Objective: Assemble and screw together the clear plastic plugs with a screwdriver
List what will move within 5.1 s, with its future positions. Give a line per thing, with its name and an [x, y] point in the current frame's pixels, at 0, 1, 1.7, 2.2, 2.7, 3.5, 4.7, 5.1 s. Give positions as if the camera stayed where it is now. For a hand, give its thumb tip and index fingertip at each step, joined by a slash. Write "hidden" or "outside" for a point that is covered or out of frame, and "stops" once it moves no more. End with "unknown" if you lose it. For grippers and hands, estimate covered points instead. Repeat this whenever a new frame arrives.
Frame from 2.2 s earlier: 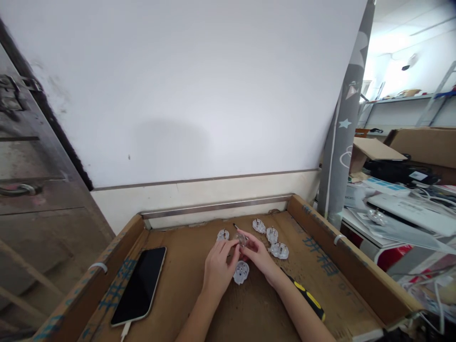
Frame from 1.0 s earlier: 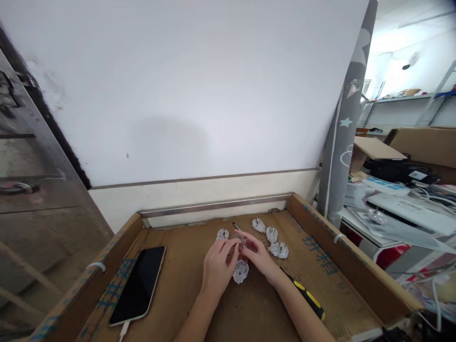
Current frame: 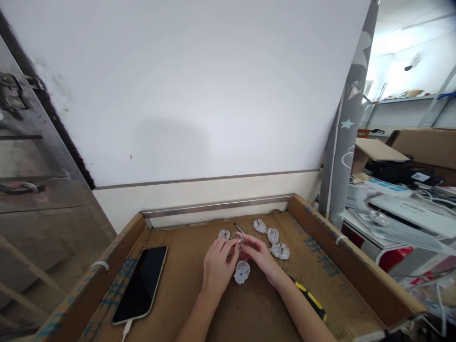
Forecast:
left hand: [236, 247]/[239, 242] [238, 247]/[242, 244] [237, 247]/[239, 239] [237, 246]/[239, 243] [237, 246]/[239, 242] [235, 245]/[234, 235] [243, 254]/[243, 253] [247, 263]/[246, 261]
right hand: [240, 247]/[236, 234] [240, 244]/[240, 244] [241, 245]/[237, 239] [241, 245]/[238, 240] [240, 246]/[237, 239] [243, 243]/[239, 238] [247, 237]/[244, 233] [247, 237]/[243, 233]

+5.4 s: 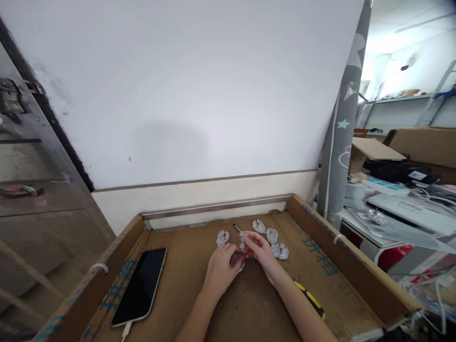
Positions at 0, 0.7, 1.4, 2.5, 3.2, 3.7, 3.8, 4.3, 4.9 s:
white round plug base: [240, 263] [241, 258] [244, 257] [243, 255] [237, 250] stops
left hand: [242, 257]/[242, 258] [244, 268]/[242, 255] [245, 267]/[242, 252] [244, 265]/[241, 254] [237, 259]/[239, 246] [236, 259]/[238, 240] stops
right hand: [245, 238]/[242, 234] [244, 240]/[243, 235] [243, 240]/[241, 235] [242, 241]/[240, 237] [240, 245]/[239, 240] [242, 247]/[238, 240] stops

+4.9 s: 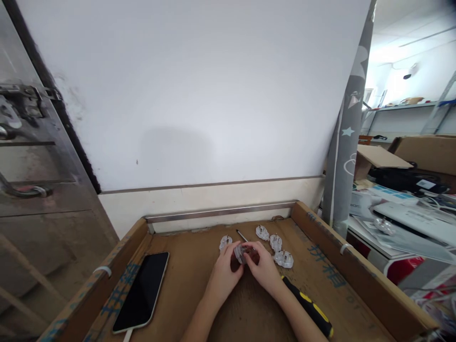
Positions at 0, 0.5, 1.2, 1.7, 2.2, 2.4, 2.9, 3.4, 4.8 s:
left hand: [238, 265]/[242, 244] [240, 261]/[243, 244] [240, 259]/[241, 245] [239, 261]/[242, 245] [239, 262]/[243, 246] [239, 261]/[243, 246] [240, 260]/[243, 246] [239, 261]/[243, 246] [237, 256]/[239, 250]

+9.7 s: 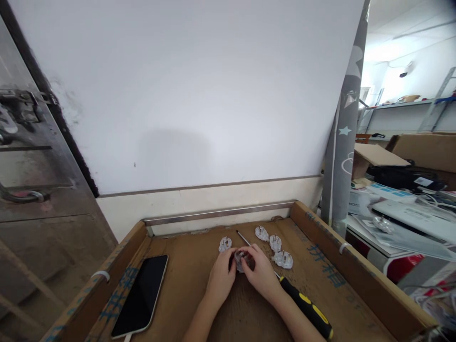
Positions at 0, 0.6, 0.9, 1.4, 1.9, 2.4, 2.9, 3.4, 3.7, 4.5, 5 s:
right hand: [245, 261]/[238, 253] [244, 264]/[236, 256] [245, 262]/[241, 254] [252, 262]/[245, 255] [251, 259]/[244, 250] [244, 268]/[244, 243] [244, 268]/[243, 243] [246, 264]/[241, 254] [246, 261]/[241, 254] [242, 263]/[239, 254] [244, 259]/[240, 258]

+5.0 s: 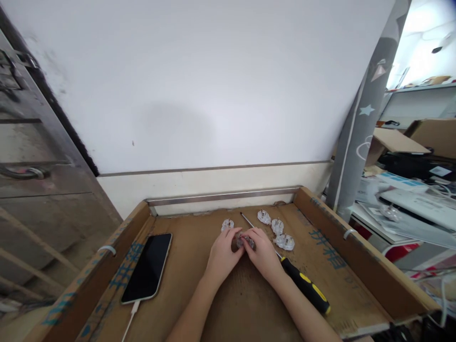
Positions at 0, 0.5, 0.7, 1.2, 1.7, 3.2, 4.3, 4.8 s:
clear plastic plug cover: [241, 240] [241, 242] [241, 242] [253, 230] [252, 230] stops
left hand: [240, 245]/[243, 230] [240, 247]/[243, 234] [241, 248]/[242, 234] [241, 244]/[244, 239] [241, 244]/[246, 242] [240, 235]/[241, 233] [242, 234]/[240, 234] [236, 239]/[236, 230]
right hand: [245, 240]/[241, 238] [245, 241]/[239, 238] [245, 241]/[239, 239] [257, 226]/[253, 224] [256, 227]/[253, 224] [253, 227]/[251, 227] stops

